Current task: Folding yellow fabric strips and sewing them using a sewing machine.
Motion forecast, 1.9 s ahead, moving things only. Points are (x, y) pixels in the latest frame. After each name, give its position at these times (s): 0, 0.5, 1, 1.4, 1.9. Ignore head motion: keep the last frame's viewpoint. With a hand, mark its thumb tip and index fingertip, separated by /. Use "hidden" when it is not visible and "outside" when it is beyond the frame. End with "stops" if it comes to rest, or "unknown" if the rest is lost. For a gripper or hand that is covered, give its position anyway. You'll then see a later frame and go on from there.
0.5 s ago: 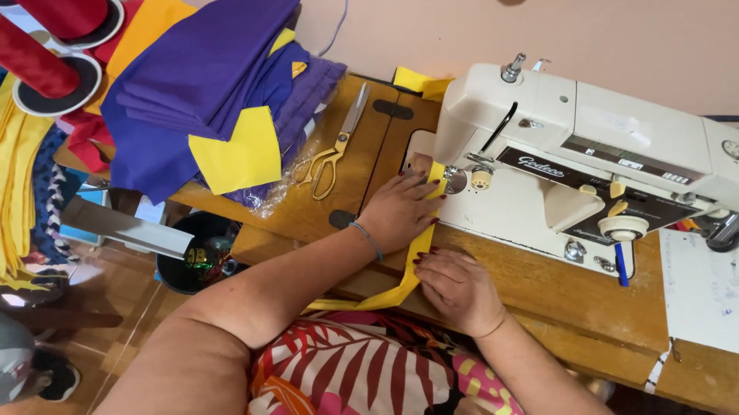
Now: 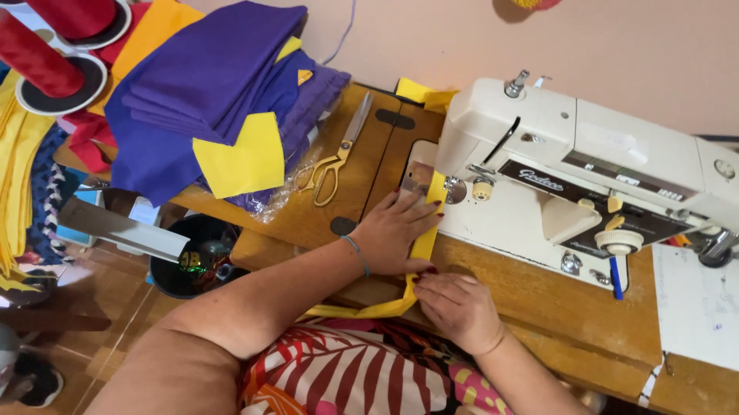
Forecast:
long yellow fabric strip: (421, 249) (422, 244) (422, 240) (425, 234) (426, 225)
left hand: (430, 266)/(439, 215) (429, 270)/(437, 215) (431, 263)/(439, 209) (436, 255)/(436, 200) (438, 242)/(436, 188)
right hand: (415, 296)/(414, 290) (481, 259)/(480, 232) (481, 251)/(484, 231) stops

